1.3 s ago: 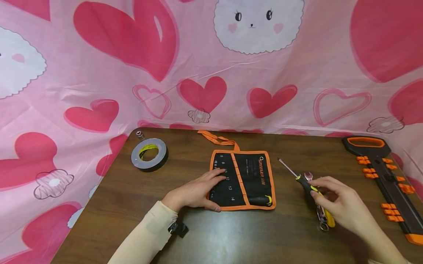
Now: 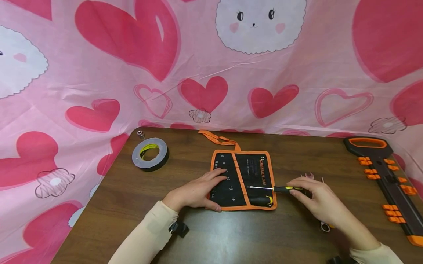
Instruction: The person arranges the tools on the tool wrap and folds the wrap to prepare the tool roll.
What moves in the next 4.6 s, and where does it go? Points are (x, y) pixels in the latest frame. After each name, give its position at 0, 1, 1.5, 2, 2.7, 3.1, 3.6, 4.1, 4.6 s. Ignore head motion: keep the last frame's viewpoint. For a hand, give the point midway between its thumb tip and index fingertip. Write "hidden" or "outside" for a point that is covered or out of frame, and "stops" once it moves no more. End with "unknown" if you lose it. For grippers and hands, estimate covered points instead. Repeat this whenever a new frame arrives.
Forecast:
black screwdriver with yellow accents: (276, 189) (267, 190) (263, 188) (259, 189) (255, 187) stops
right hand: (290, 191) (275, 191) (270, 189) (265, 188) (259, 190) stops

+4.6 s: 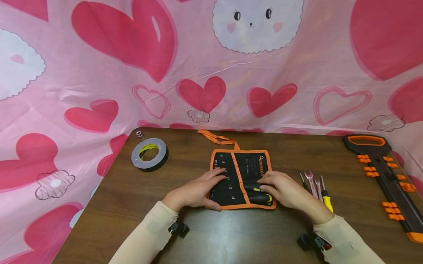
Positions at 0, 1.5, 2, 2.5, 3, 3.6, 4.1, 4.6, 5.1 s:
right hand: (259, 188) (255, 187) (254, 186) (255, 187) (252, 186) (253, 187) (257, 186) (271, 187) (284, 190)

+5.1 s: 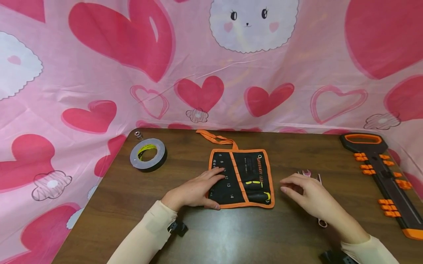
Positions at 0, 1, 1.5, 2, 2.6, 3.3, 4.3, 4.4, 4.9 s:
right hand: (282, 189) (303, 198) (313, 200) (321, 205) (319, 207) (319, 207) (316, 206) (316, 205) (320, 199)

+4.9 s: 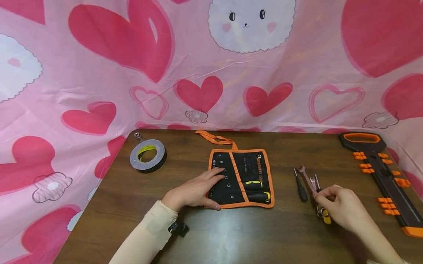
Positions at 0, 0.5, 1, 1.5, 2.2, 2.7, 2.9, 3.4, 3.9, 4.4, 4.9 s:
large silver combination wrench: (313, 190) (316, 182) (311, 174) (302, 173) (290, 171) (282, 173) (278, 173) (272, 174) (267, 174) (263, 176) (260, 176)
right hand: (319, 198) (323, 192) (322, 186) (318, 182) (305, 174) (295, 173) (291, 173) (284, 173) (276, 177) (273, 179) (269, 178)

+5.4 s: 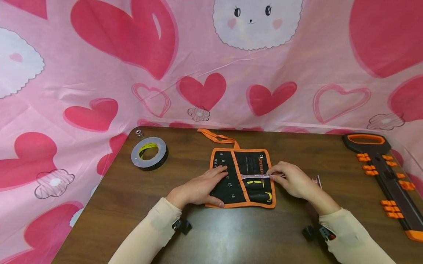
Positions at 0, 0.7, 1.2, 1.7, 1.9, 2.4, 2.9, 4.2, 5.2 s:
large silver combination wrench: (260, 176) (259, 176) (260, 176) (260, 177) (260, 177) (259, 177) (254, 176) (246, 176) (246, 177)
right hand: (270, 178) (263, 179) (268, 179) (273, 180) (276, 181) (276, 181) (271, 179) (258, 179) (276, 181)

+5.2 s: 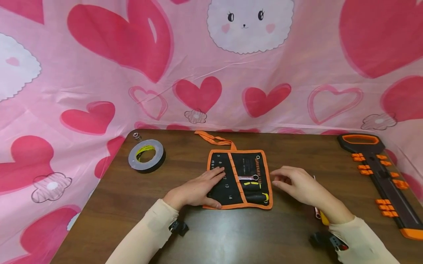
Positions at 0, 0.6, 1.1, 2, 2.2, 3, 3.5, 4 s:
yellow-handled screwdriver: (323, 215) (323, 215) (323, 215) (323, 215) (323, 215) (319, 199) (321, 198) (324, 192)
right hand: (272, 182) (287, 185) (298, 188) (315, 195) (318, 197) (324, 207) (327, 210) (330, 200)

